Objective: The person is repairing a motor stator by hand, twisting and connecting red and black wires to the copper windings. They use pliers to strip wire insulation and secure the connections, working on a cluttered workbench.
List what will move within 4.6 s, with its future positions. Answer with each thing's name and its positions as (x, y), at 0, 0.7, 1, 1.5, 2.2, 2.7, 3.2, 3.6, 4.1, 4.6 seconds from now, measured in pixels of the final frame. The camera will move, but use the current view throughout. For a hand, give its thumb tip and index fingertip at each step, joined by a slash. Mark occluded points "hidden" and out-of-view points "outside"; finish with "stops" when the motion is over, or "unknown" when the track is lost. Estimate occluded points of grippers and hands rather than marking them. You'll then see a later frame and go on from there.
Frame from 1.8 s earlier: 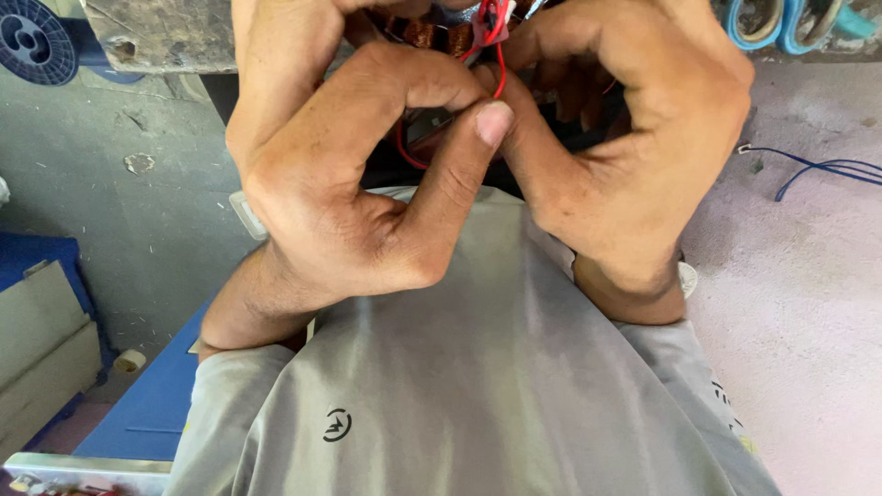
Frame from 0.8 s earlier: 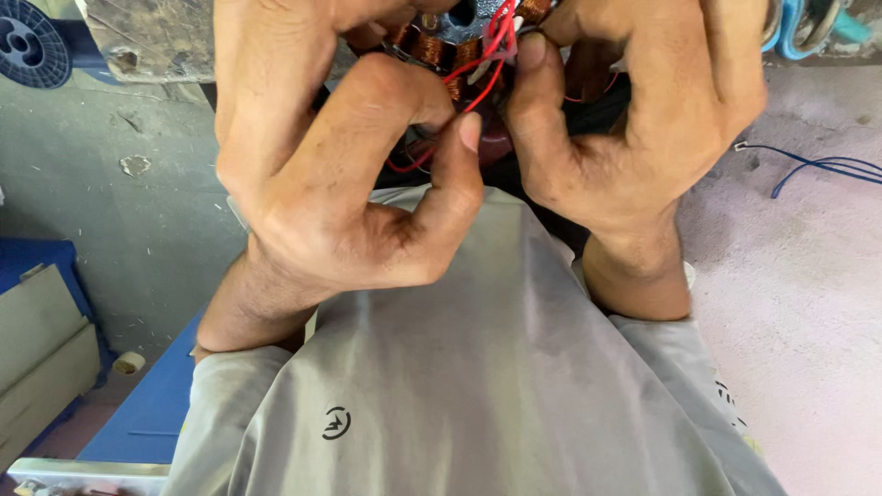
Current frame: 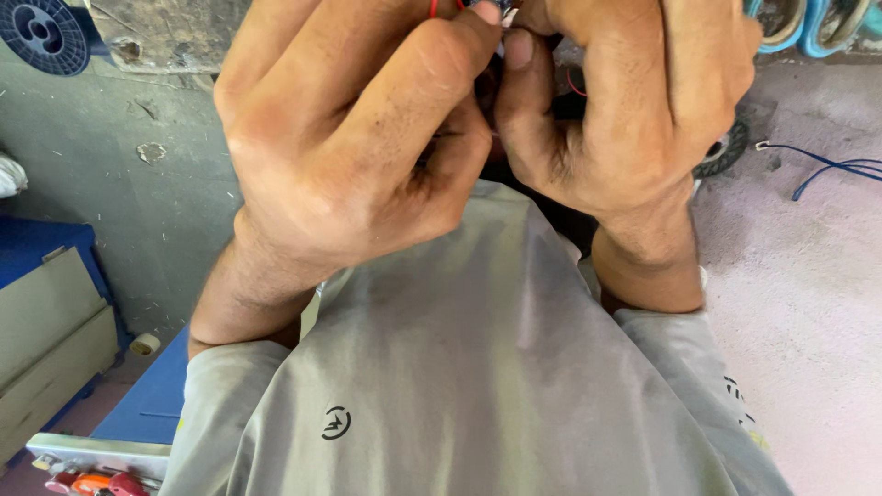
motor stator with copper windings: (496, 11) (490, 14) (487, 10) outside outside (460, 1) outside outside outside outside
red and black lead wires: (455, 11) (448, 17) (444, 16) (474, 44) (498, 89) (512, 115) (516, 105) (503, 113) (489, 119) (496, 127)
left hand: (397, 80)/(451, 32) (409, 65)/(458, 39) (411, 61)/(459, 39) (399, 85)/(444, 19) (436, 45)/outside (443, 44)/outside (441, 46)/outside (452, 50)/(486, 10) (442, 53)/(465, 7) (435, 70)/(476, 9)
right hand: (555, 28)/outside (537, 6)/outside (534, 6)/outside outside (523, 80)/(544, 61) (550, 105)/(568, 119) (532, 37)/(568, 21) (504, 54)/(552, 38) (501, 46)/(541, 29) (509, 48)/(546, 34)

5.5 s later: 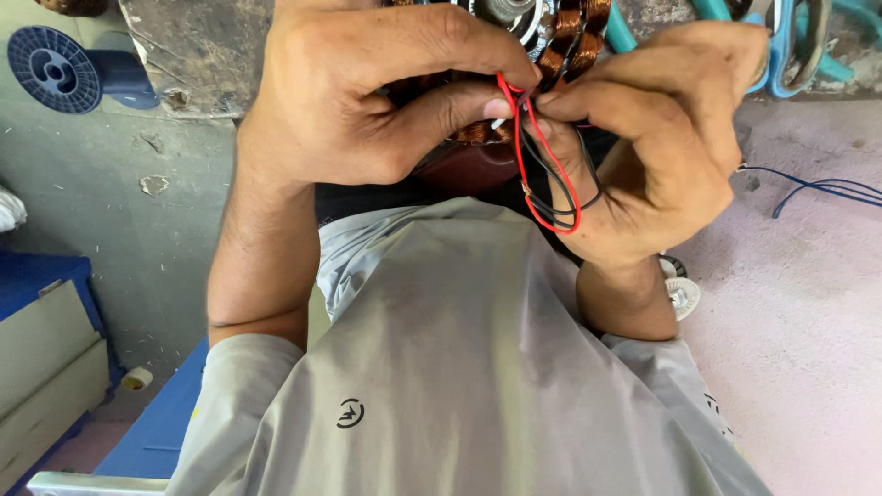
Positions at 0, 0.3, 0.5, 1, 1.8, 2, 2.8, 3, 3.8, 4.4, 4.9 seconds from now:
motor stator with copper windings: (507, 44) (497, 45) (486, 49) (495, 49) (498, 55) (500, 52) (493, 46) (490, 44) (475, 56) (495, 45) (475, 43)
red and black lead wires: (540, 154) (535, 153) (521, 157) (538, 157) (534, 146) (532, 142) (538, 131) (541, 132) (536, 117) (553, 112) (514, 142)
left hand: (478, 96)/(493, 76) (472, 94)/(488, 80) (492, 104)/(487, 84) (483, 114)/(494, 90) (485, 113)/(509, 84) (482, 111)/(507, 83) (487, 104)/(497, 71) (486, 91)/(497, 62) (483, 83)/(495, 50) (487, 67)/(502, 45) (439, 99)/(470, 84)
right hand: (513, 117)/(561, 95) (512, 111)/(559, 87) (499, 147)/(548, 112) (515, 133)/(558, 115) (536, 71)/(564, 82) (525, 81)/(555, 88) (528, 84)/(555, 83) (521, 82)/(547, 82) (511, 84)/(540, 77) (532, 82)/(565, 68) (518, 106)/(535, 91)

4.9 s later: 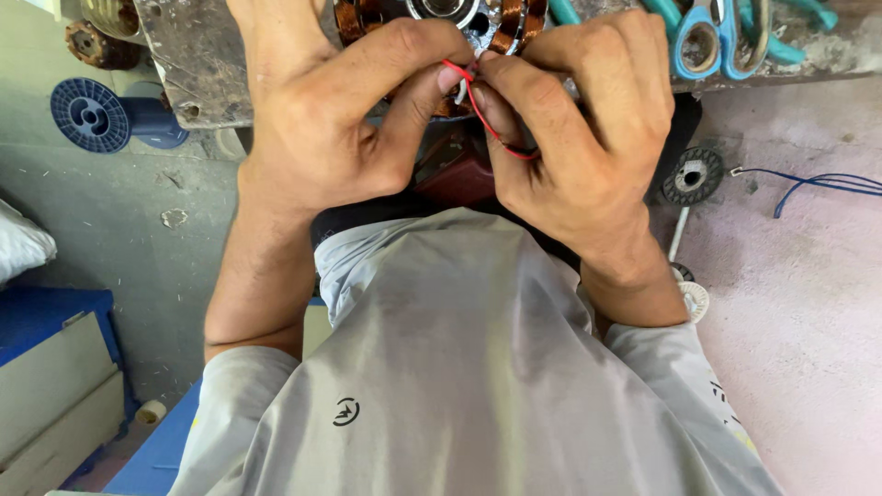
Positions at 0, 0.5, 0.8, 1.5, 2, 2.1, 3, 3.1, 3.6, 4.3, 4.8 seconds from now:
motor stator with copper windings: (441, 28) (435, 26) (427, 25) (436, 38) (441, 42) (440, 42) (443, 36) (447, 32) (443, 24) (466, 25) (444, 32)
red and black lead wires: (482, 110) (490, 90) (488, 86) (483, 76) (486, 74) (486, 74) (495, 79) (500, 79) (505, 73) (504, 86) (526, 102)
left hand: (417, 80)/(439, 60) (455, 60)/(449, 53) (447, 68)/(447, 46) (453, 53)/(440, 39) (441, 63)/(448, 36) (441, 63)/(448, 37) (442, 61)/(457, 37) (442, 61)/(453, 36) (443, 69)/(455, 34) (451, 73)/(465, 45) (443, 120)/(468, 49)
right hand: (485, 81)/(492, 59) (487, 71)/(500, 62) (477, 71)/(501, 65) (484, 71)/(499, 63) (477, 64)/(500, 46) (475, 63)/(496, 49) (474, 58)/(501, 51) (488, 69)/(509, 53) (507, 68)/(507, 52) (481, 70)/(519, 58) (489, 120)/(548, 46)

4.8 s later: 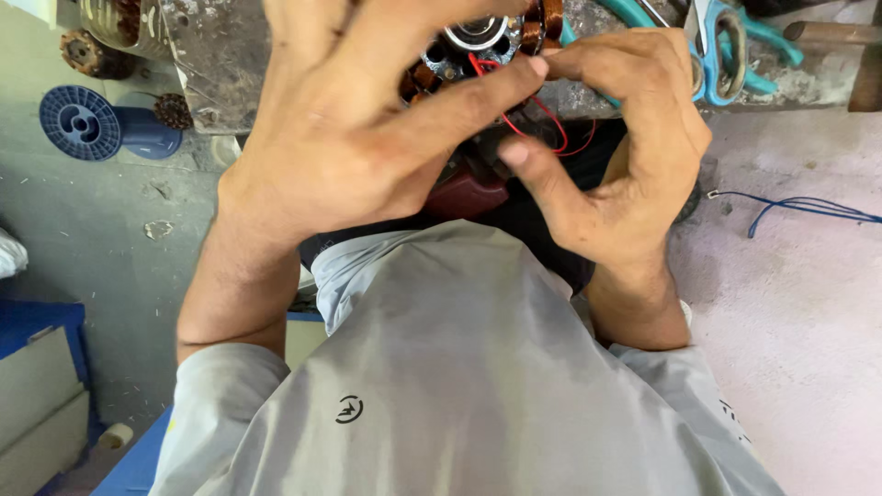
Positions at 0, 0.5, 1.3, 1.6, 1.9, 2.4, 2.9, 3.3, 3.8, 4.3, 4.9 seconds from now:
motor stator with copper windings: (477, 47) (511, 47) (446, 67) (462, 69) stops
red and black lead wires: (535, 116) (530, 129) (485, 99) (498, 115) (506, 108) (485, 93) (498, 115) (474, 87) (489, 105) (488, 72) (498, 65)
left hand: (456, 131)/(486, 66) (462, 85)/(493, 52) (468, 64)/(451, 50) (436, 97)/(454, 67) (427, 90)/(435, 68) (456, 52)/(465, 34) (453, 73)/(439, 63) (457, 42)/(449, 33) (453, 88)/(444, 63) (423, 86)/(447, 33) (428, 59)/(451, 40)
right hand: (498, 131)/(556, 68) (523, 85)/(533, 60) (510, 82)/(493, 72) (507, 68)/(504, 51) (496, 61)/(501, 52) (494, 72)/(488, 65) (492, 67)/(500, 61) (502, 82)/(489, 67) (488, 67)/(501, 62) (502, 102)/(511, 95) (514, 85)/(507, 88)

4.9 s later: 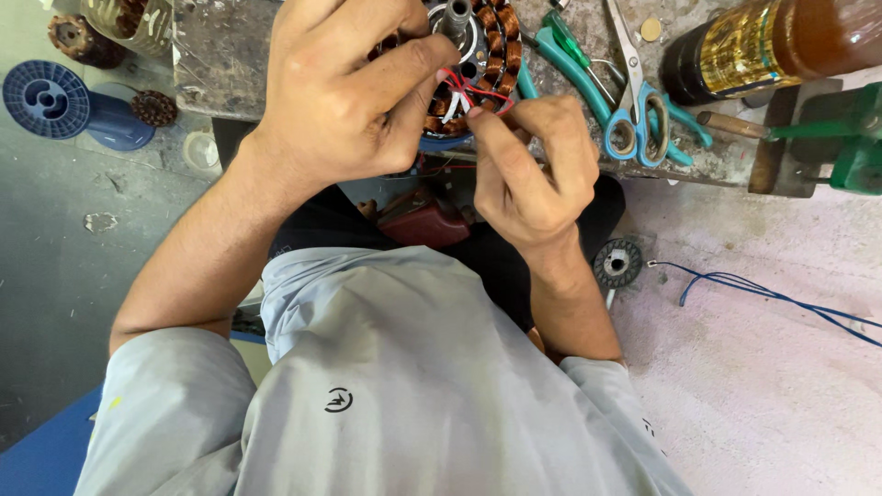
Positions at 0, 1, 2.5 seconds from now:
red and black lead wires: (471, 91) (464, 104) (468, 108)
left hand: (414, 75)/(436, 59) (423, 70)/(448, 51) (448, 74)/(470, 54)
right hand: (482, 115)/(476, 111) (475, 135)/(489, 144) (474, 132)/(494, 136)

